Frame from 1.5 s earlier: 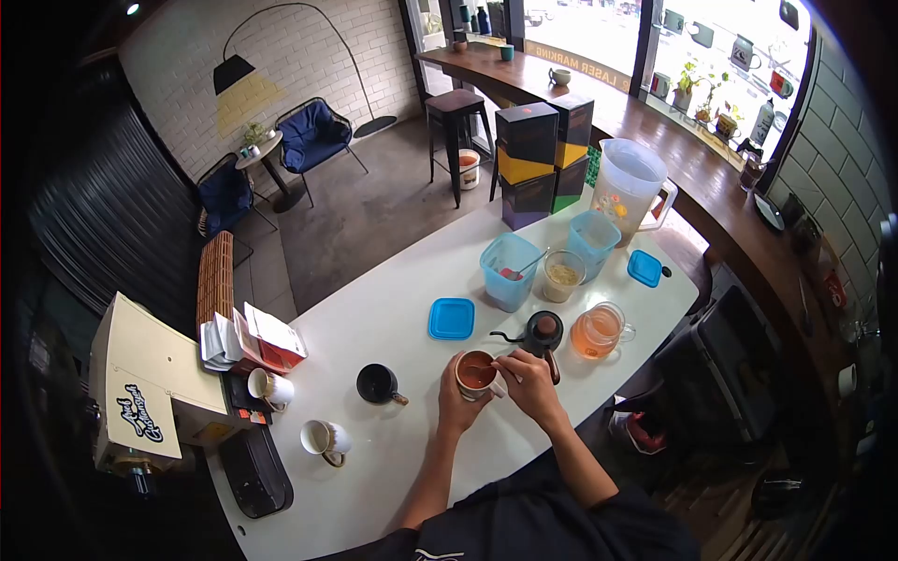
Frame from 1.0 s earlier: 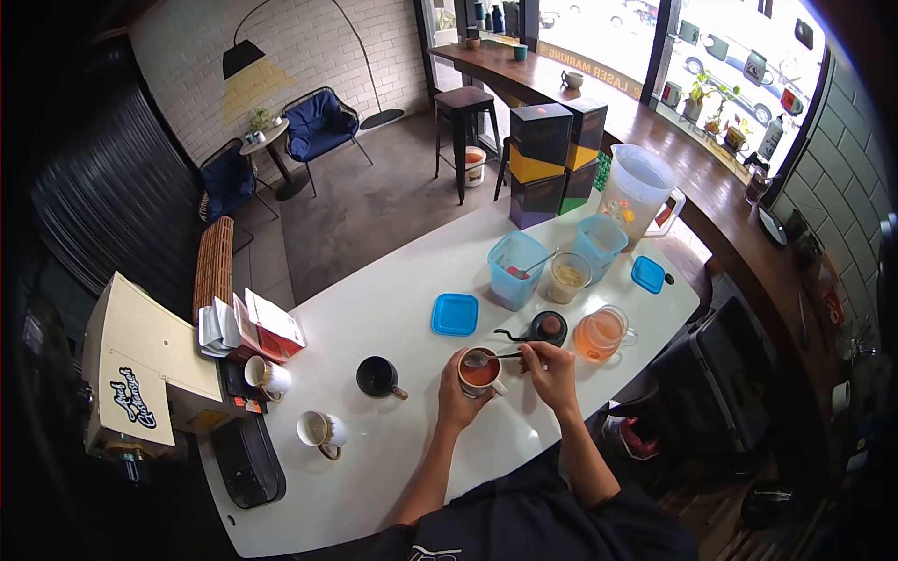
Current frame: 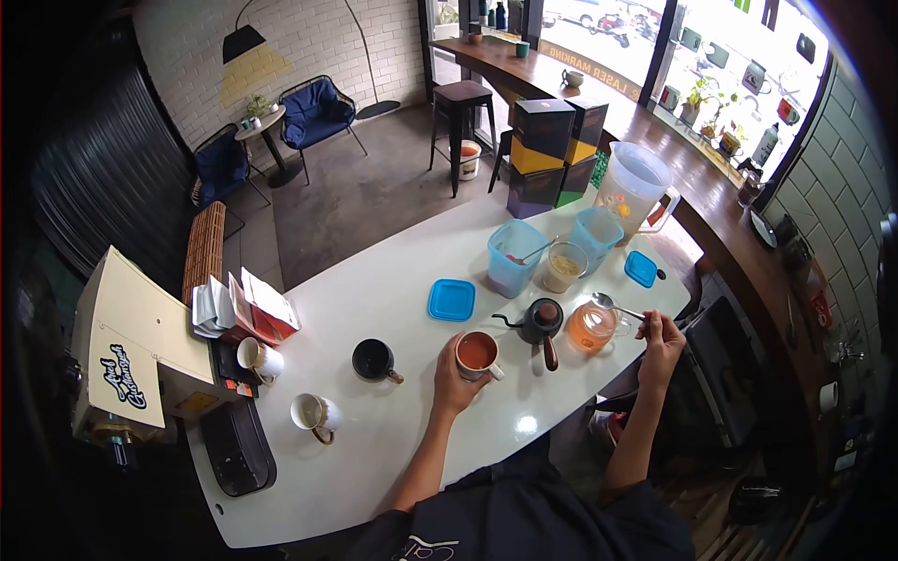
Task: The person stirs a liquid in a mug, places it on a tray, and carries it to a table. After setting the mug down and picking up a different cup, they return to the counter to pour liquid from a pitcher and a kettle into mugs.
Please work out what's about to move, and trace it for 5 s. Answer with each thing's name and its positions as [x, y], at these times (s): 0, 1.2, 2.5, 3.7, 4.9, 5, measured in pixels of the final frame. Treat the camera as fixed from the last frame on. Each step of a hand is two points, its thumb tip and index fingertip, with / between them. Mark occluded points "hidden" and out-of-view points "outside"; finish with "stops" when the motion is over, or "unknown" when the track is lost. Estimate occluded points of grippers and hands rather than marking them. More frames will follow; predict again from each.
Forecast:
metal spoon: [622, 309] [605, 324] [608, 326] [605, 320] hidden hidden
left hand: [491, 372]/[461, 332] [492, 372]/[462, 330] [491, 373]/[462, 331] [477, 392]/[435, 381] outside outside
right hand: [655, 309]/[643, 311] [619, 320]/[616, 322] [624, 322]/[620, 318] [536, 357]/[532, 359] outside outside

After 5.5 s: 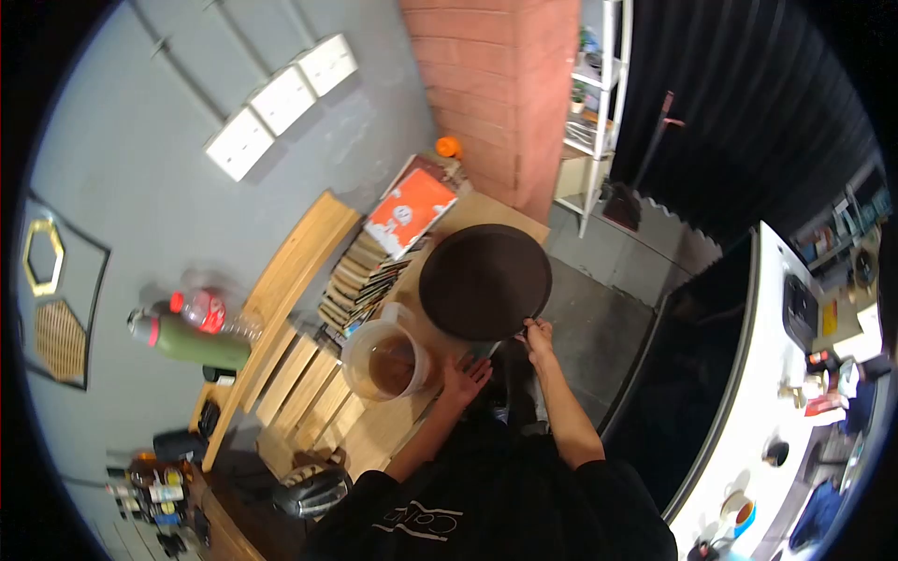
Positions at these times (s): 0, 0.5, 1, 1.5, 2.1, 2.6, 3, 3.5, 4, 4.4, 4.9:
white ceramic mug: [738, 509] [738, 509] [738, 509] [738, 509] [762, 448] [740, 319] [705, 257] [733, 188] [759, 192] [786, 199] [812, 230]
round dark serving tray: [485, 282] [648, 396] [686, 451] [699, 447] [712, 424] [732, 327] [712, 255] [745, 175] [770, 181] [795, 185] [822, 217]
left hand: [458, 349]/[474, 351] [563, 351]/[581, 347] [641, 394]/[658, 406] [647, 404]/[665, 407] [658, 383]/[670, 390] [669, 294]/[679, 296] [648, 234]/[655, 231] [684, 167]/[688, 169] [733, 155]/[738, 163] [772, 168]/[774, 172] [805, 200]/[807, 209]
right hand: [523, 316]/[522, 315] [674, 437]/[667, 432] [719, 514]/[723, 515] [735, 507]/[728, 500] [757, 466]/[743, 470] [747, 339]/[735, 349] [749, 257]/[744, 263] [778, 213]/[774, 216] [786, 230]/[781, 245] [800, 234]/[793, 234] [819, 258]/[813, 254]

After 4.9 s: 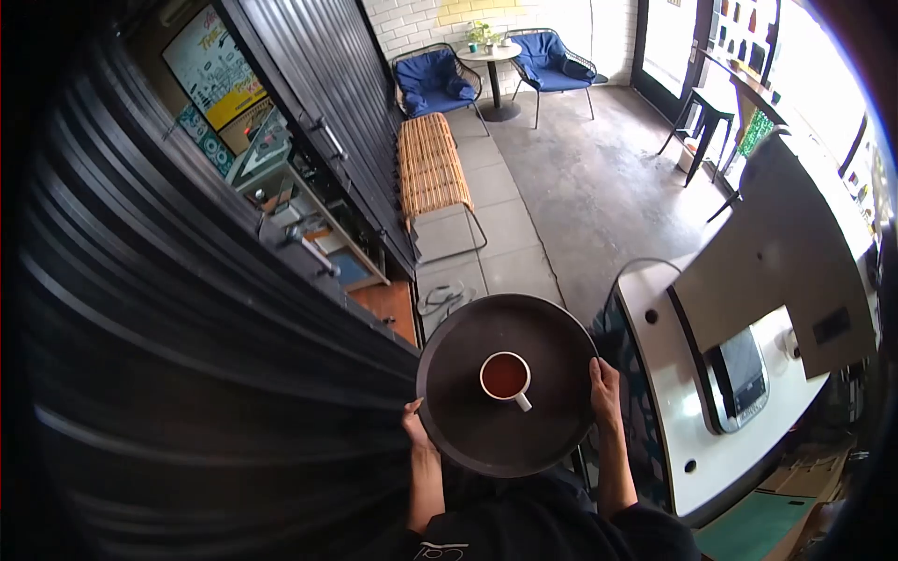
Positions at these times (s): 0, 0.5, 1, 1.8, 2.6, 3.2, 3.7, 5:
white ceramic mug: [505, 377] [510, 234] [581, 157] [647, 100] [700, 82] [710, 67] stops
round dark serving tray: [508, 386] [516, 245] [579, 169] [645, 109] [699, 88] [709, 73] stops
left hand: [407, 399]/[428, 389] [436, 241]/[454, 241] [532, 138]/[542, 146] [602, 88]/[612, 95] [671, 70]/[679, 75] [682, 61]/[687, 65] [687, 60]/[690, 62] [688, 56]/[691, 57]
right hand: [593, 354]/[584, 368] [588, 243]/[588, 257] [638, 195]/[633, 197] [685, 124]/[682, 126] [728, 104]/[725, 106] [734, 84]/[731, 84] [736, 83]/[738, 83] [733, 74]/[743, 75]

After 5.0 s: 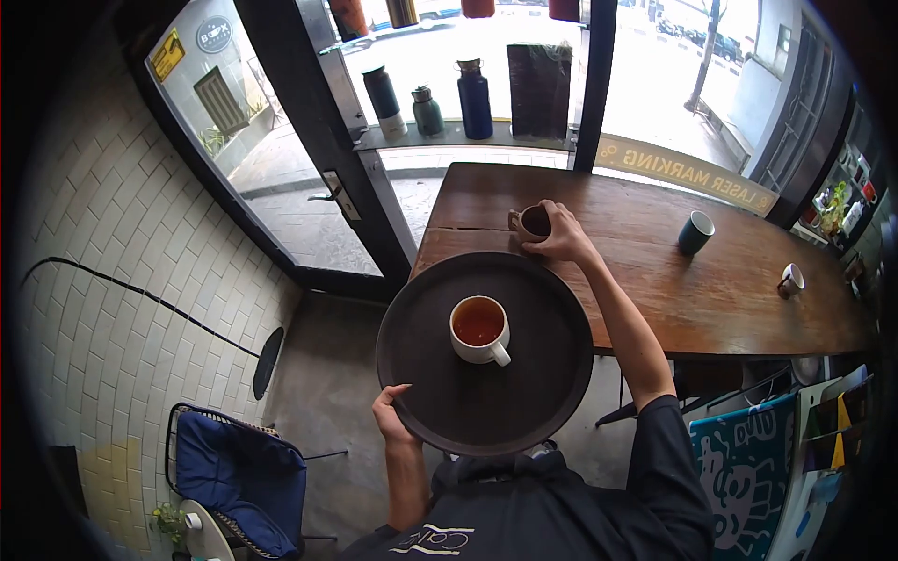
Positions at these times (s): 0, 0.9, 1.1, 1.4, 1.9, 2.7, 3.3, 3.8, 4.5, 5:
white ceramic mug: [480, 328] [485, 323] [486, 322] [486, 322] [495, 301] [529, 225] stops
round dark serving tray: [484, 353] [491, 348] [491, 347] [492, 348] [495, 347] [498, 356] [501, 357] [518, 357] [539, 382] [522, 451]
brown ceramic mug: [535, 229] [648, 269] [648, 269] [648, 269] [648, 269] [648, 269] [645, 265] [650, 275] [581, 381] [558, 475]
left hand: [397, 383]/[406, 372] [404, 387]/[412, 379] [406, 387]/[409, 388] [404, 390]/[411, 379] [404, 386]/[421, 366] [414, 401]/[428, 380] [401, 387]/[426, 379] [419, 398]/[446, 378] [457, 454]/[486, 437] [462, 524]/[474, 489]
right hand: [527, 244]/[541, 202] [596, 286]/[622, 221] [531, 342]/[528, 264] [485, 356]/[485, 281] [492, 318]/[495, 271] [515, 229]/[539, 188] [626, 286]/[658, 236] [627, 293]/[647, 249] [583, 391]/[548, 347] [567, 468]/[523, 439]

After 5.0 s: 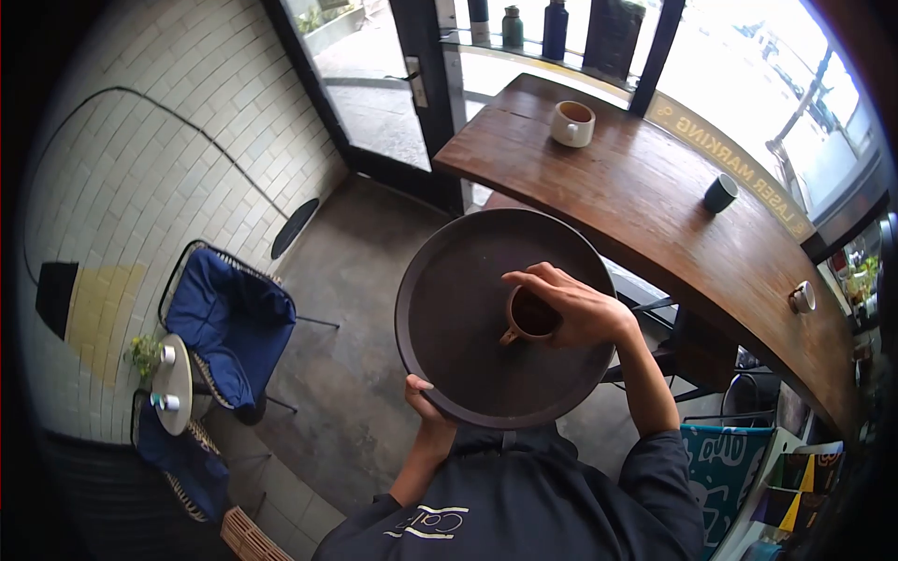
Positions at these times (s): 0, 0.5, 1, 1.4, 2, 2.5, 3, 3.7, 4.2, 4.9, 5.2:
round dark serving tray: [505, 318] [407, 359] [381, 372] [389, 373] [424, 370] [436, 420] [479, 382] [484, 392] [473, 394] [371, 487] [352, 549]
brown ceramic mug: [533, 313] [428, 346] [382, 369] [397, 373] [452, 315] [484, 320] [509, 297] [507, 292] [509, 276] [320, 482] outside
left hand: [421, 375]/[446, 343] [360, 438]/[364, 398] [346, 445]/[359, 403] [355, 445]/[357, 407] [390, 430]/[394, 407] [417, 473]/[415, 455] [463, 432]/[462, 415] [472, 440]/[469, 422] [461, 447]/[459, 429] [393, 541]/[388, 530] outside
right hand: [543, 336]/[511, 278] [441, 406]/[434, 381] [383, 400]/[376, 393] [414, 390]/[417, 407] [475, 332]/[482, 349] [499, 331]/[502, 343] [518, 297]/[518, 305] [515, 291]/[524, 288] [516, 275]/[530, 270] [342, 468]/[357, 471] [338, 551]/[348, 549]

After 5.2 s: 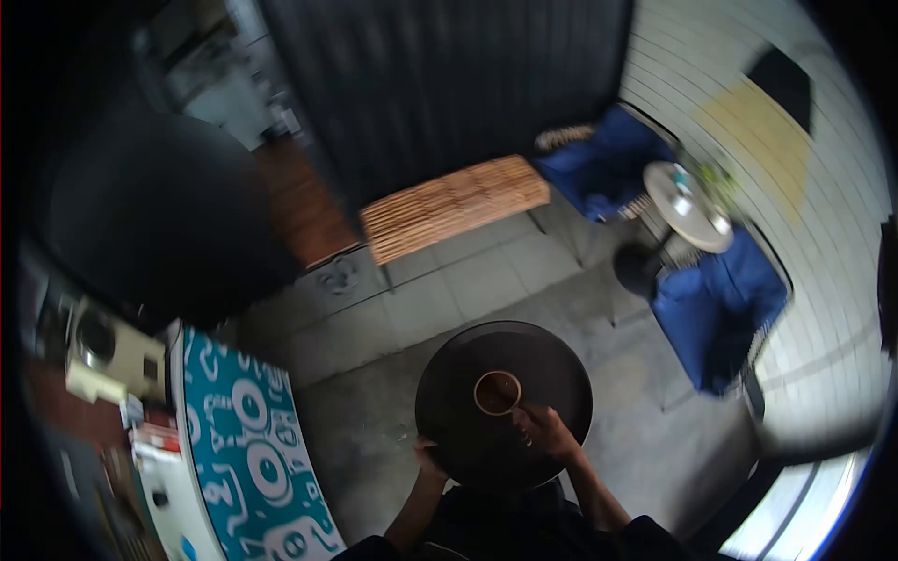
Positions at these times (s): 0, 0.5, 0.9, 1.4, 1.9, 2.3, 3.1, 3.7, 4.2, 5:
round dark serving tray: [504, 405] [351, 325] [264, 311] [213, 272] [195, 257] [174, 271] [134, 326] [122, 381] [124, 429] [135, 485]
brown ceramic mug: [497, 393] [326, 322] [247, 305] [209, 273] [192, 260] [172, 274] [132, 329] [121, 385] [124, 433] [136, 489]
left hand: [428, 433]/[442, 415] [328, 396]/[327, 372] [255, 370]/[251, 352] [204, 315]/[202, 304] [184, 287]/[183, 282] [173, 306]/[175, 302] [139, 347]/[140, 343] [128, 383]/[130, 384] [128, 432]/[133, 435] [139, 501]/[145, 500]
right hand: [519, 409]/[514, 416] [343, 318]/[355, 329] [256, 298]/[264, 303] [226, 214]/[226, 214] [208, 219]/[215, 220] [180, 236]/[184, 237] [128, 302]/[132, 304] [112, 376]/[115, 374] [115, 427]/[118, 425] [125, 469]/[128, 469]

